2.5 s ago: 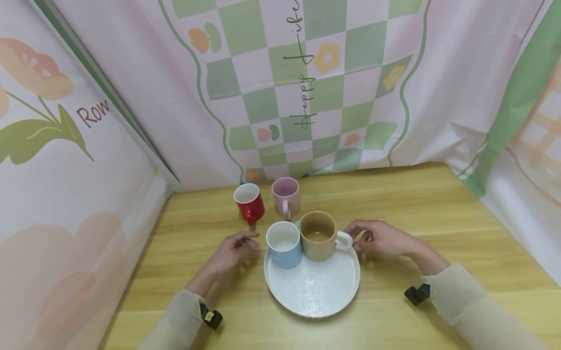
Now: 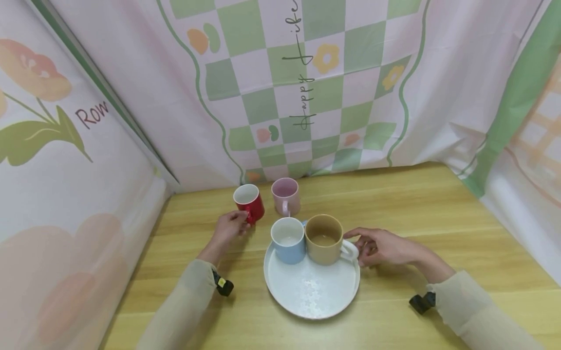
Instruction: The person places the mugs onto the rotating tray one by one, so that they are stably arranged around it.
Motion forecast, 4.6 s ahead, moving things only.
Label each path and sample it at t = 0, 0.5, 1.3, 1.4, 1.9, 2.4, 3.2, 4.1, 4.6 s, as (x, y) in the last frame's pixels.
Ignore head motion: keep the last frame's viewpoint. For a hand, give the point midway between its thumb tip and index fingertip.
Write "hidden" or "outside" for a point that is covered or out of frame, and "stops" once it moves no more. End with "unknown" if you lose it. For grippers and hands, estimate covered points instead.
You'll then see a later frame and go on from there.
red mug: (249, 203) (249, 202) (249, 202) (249, 202) (249, 204) (247, 207) (242, 213) (243, 221) (249, 229)
left hand: (259, 213) (261, 211) (262, 213) (262, 213) (261, 215) (258, 219) (253, 229) (252, 243) (257, 253)

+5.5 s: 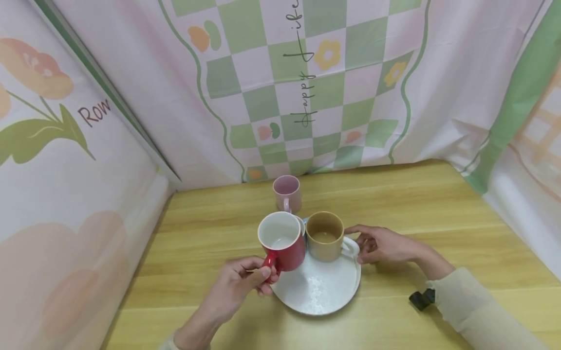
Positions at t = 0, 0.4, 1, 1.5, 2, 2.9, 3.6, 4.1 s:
red mug: (282, 242) (302, 252) (319, 259) (329, 268) (333, 270) stops
left hand: (286, 272) (305, 285) (322, 294) (331, 301) (336, 303) (342, 301) (338, 297) (342, 295)

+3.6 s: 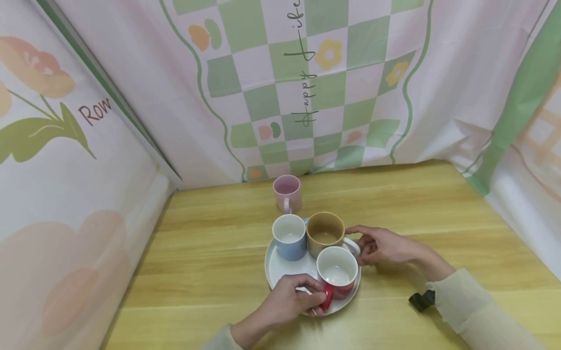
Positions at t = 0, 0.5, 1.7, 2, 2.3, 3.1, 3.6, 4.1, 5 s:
left hand: (338, 298) (342, 296) (305, 263) (294, 253) (283, 239) (275, 215) (280, 209) (288, 207) (297, 206)

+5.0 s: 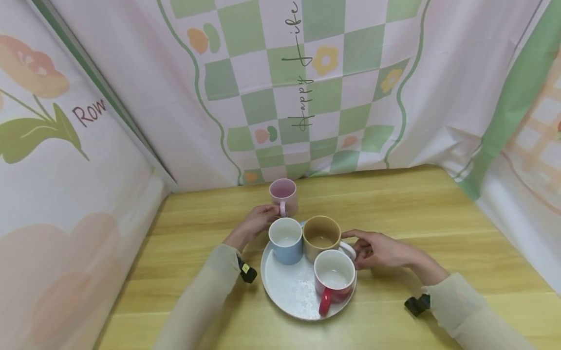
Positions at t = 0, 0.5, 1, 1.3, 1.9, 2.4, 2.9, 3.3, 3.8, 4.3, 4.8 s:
pink mug: (283, 197) (282, 198) (279, 197) (279, 197) (279, 198) (280, 199) (271, 200) (265, 202) (260, 205) (257, 209) (250, 215)
left hand: (293, 210) (288, 209) (284, 208) (286, 207) (285, 206) (283, 208) (275, 209) (268, 212) (262, 217) (256, 223) (248, 233)

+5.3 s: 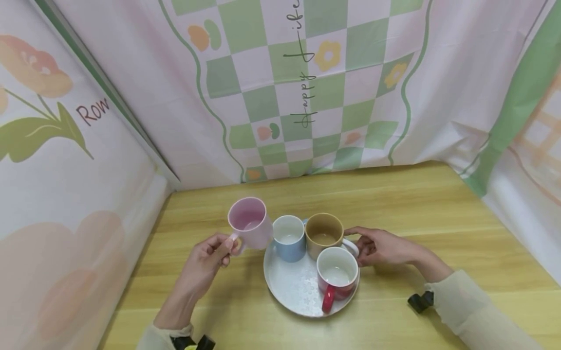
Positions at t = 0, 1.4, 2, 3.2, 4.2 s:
pink mug: (251, 223) (292, 261) (296, 268) stops
left hand: (247, 243) (282, 283) (287, 286) (288, 284) (276, 273)

